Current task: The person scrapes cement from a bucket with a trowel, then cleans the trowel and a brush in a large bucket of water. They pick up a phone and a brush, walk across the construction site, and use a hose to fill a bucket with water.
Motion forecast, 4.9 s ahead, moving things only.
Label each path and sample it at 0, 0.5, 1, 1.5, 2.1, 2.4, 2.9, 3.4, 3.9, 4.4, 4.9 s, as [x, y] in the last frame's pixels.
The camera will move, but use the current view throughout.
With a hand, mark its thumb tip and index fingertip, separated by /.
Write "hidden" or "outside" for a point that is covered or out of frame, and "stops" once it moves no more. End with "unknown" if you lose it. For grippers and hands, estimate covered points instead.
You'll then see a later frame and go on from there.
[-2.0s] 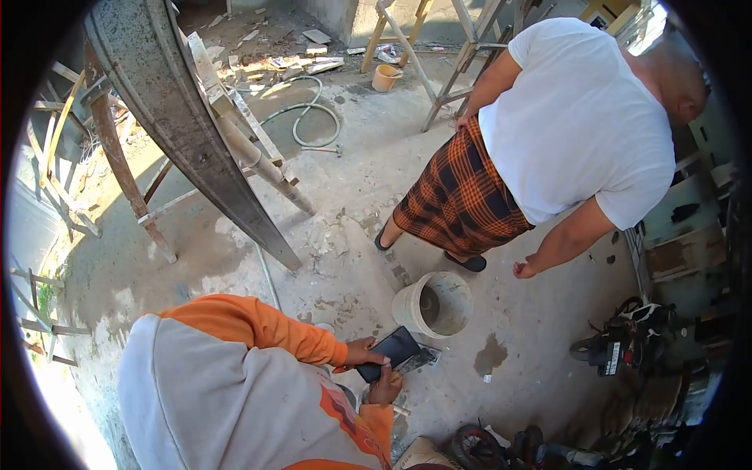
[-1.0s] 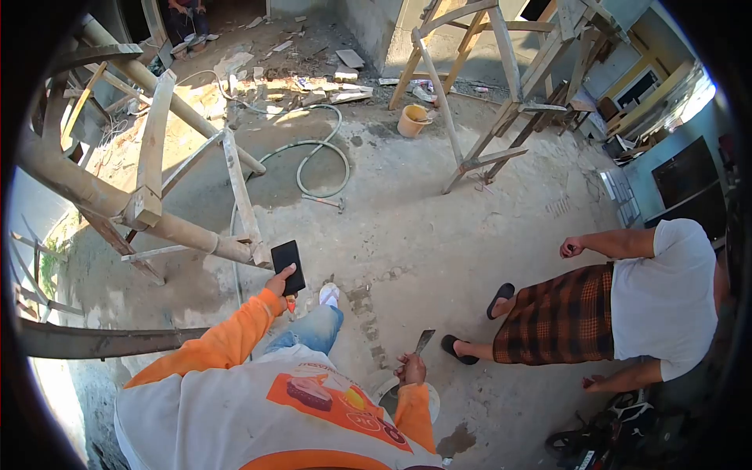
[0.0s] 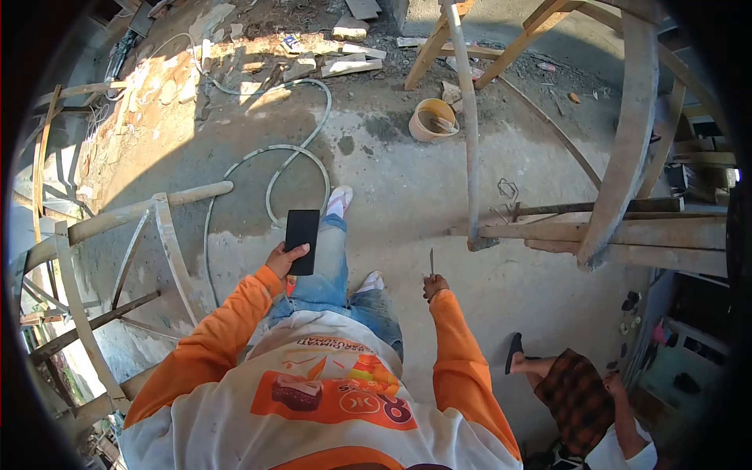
black phone-like slab held with a red-handled brush: [301, 242] [305, 139] [289, 143] [322, 139] [382, 325] [400, 365] [398, 414] [386, 419] [379, 418] [373, 419] [366, 419]
small metal putty trowel: [431, 264] [450, 135] [450, 111] [430, 194] [364, 394] [349, 415] [345, 416] [345, 412] [345, 408] [353, 396] [342, 394]
small yellow bucket: [432, 121] [432, 121] [431, 113] [404, 186] [362, 373] [348, 396] [351, 394] [348, 385] stops
wooden-handled brush: [443, 122] [443, 122] [440, 101] [420, 177] [373, 386] [358, 407] [360, 408] [350, 405] [350, 405] [357, 395] [351, 393]
left hand: [305, 241]/[305, 240] [313, 132]/[309, 137] [299, 135]/[293, 142] [332, 138]/[326, 138] [378, 342]/[381, 327] [396, 378]/[399, 365] [393, 423]/[399, 415] [383, 428]/[386, 418] [376, 426]/[378, 416] [370, 426]/[372, 417] [362, 426]/[365, 417]
right hand: [423, 275]/[426, 277] [439, 136]/[439, 141] [441, 111]/[438, 111] [417, 192]/[415, 193] [363, 381]/[361, 381] [350, 404]/[348, 404] [347, 409]/[345, 408] [330, 404]/[327, 403] [345, 407]/[340, 406] [351, 394]/[351, 393] [344, 396]/[342, 398]

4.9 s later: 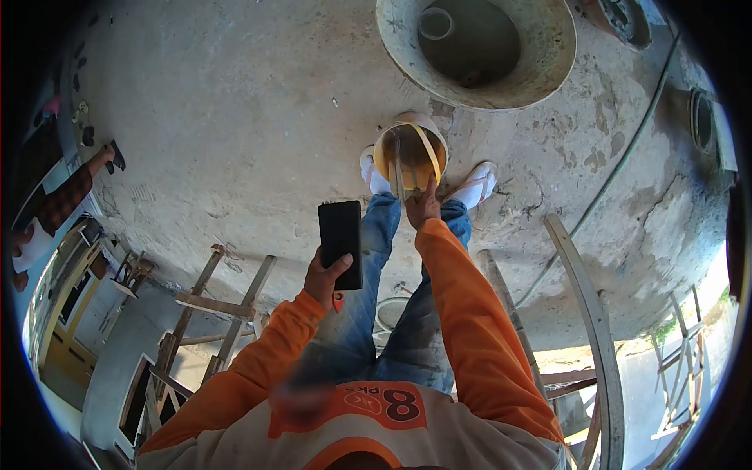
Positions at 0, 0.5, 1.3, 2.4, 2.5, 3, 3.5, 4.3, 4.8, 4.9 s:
black phone-like slab held with a red-handled brush: [341, 244] [368, 210] [418, 151] [420, 147] [421, 147] [472, 199] [626, 248] [655, 275] [648, 315] [645, 316]
small metal putty trowel: [419, 175] [443, 165] [435, 170] [426, 170] [427, 170] [511, 239] [608, 275] [664, 301] hidden hidden
small yellow bucket: [411, 153] [411, 153] [411, 153] [415, 153] [419, 154] [465, 209] [618, 246] [646, 278] [642, 313] [639, 315]
wooden-handled brush: [397, 170] [397, 170] [397, 170] [408, 180] [410, 190] [482, 243] hidden hidden hidden hidden
left hand: [348, 253]/[345, 243] [373, 214]/[367, 206] [374, 165]/[361, 154] [397, 180]/[404, 172] [401, 184]/[406, 177] [484, 278]/[474, 255] [626, 327]/[631, 299] [720, 232]/[710, 210] unknown
right hand: [409, 195]/[423, 170] [432, 181]/[439, 172] [424, 184]/[434, 176] [429, 299]/[449, 283] [428, 313]/[450, 294] [476, 376]/[485, 352] [643, 290]/[636, 282] [658, 316]/[656, 311] [648, 340]/[646, 336] [647, 341]/[644, 336]

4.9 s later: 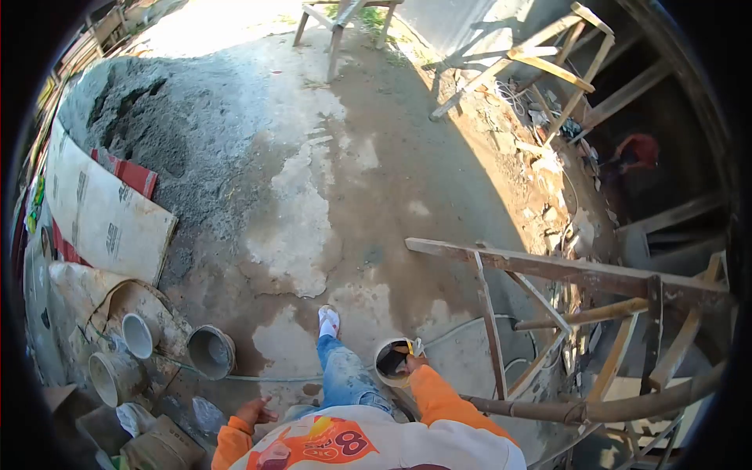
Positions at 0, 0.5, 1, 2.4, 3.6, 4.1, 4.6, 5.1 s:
black phone-like slab held with a red-handled brush: [392, 362] hidden hidden [96, 365] hidden hidden [170, 254] hidden
small yellow bucket: [397, 362] [354, 301] [256, 237] [94, 361] [144, 359] [152, 353] [168, 255] [180, 136]
long green hose: [270, 378] [270, 378] [270, 378] [270, 378] [106, 333] [85, 343] [100, 374] [67, 367]
left hand: [262, 399]/[269, 398] [235, 431]/[238, 430] [183, 401]/[188, 400] [83, 357]/[87, 352] [125, 391]/[127, 382] [121, 378]/[121, 364] [160, 255]/[158, 251] [186, 115]/[184, 123]
right hand: [408, 352]/[408, 351] [316, 289]/[315, 284] [222, 232]/[228, 230] [74, 357]/[81, 362] [101, 335]/[101, 331] [69, 340]/[72, 340] unknown

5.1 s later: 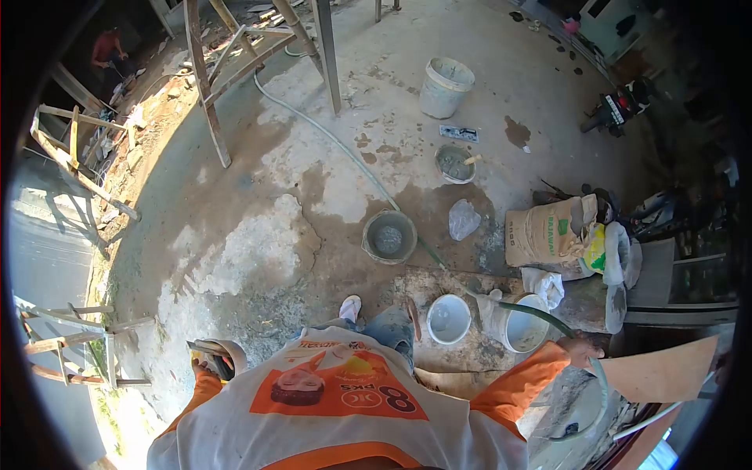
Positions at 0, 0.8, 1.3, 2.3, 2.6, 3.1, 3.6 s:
small yellow bucket: [220, 360] [264, 336] [254, 318] [314, 410] [302, 403] [251, 379] [158, 308]
long green hose: [505, 305] [519, 285] [560, 212] [175, 34] [99, 116] [138, 101] [135, 124]
left hand: [194, 353]/[204, 356] [238, 336]/[247, 341] [226, 324]/[235, 326] [298, 424]/[307, 422] [294, 419]/[301, 416] [236, 383]/[241, 380] [147, 314]/[152, 316]
right hand: [602, 348]/[591, 341] [609, 296]/[603, 297] [633, 200]/[620, 199] [127, 79]/[142, 66] [84, 159]/[94, 147] [125, 123]/[138, 112] [120, 133]/[130, 128]

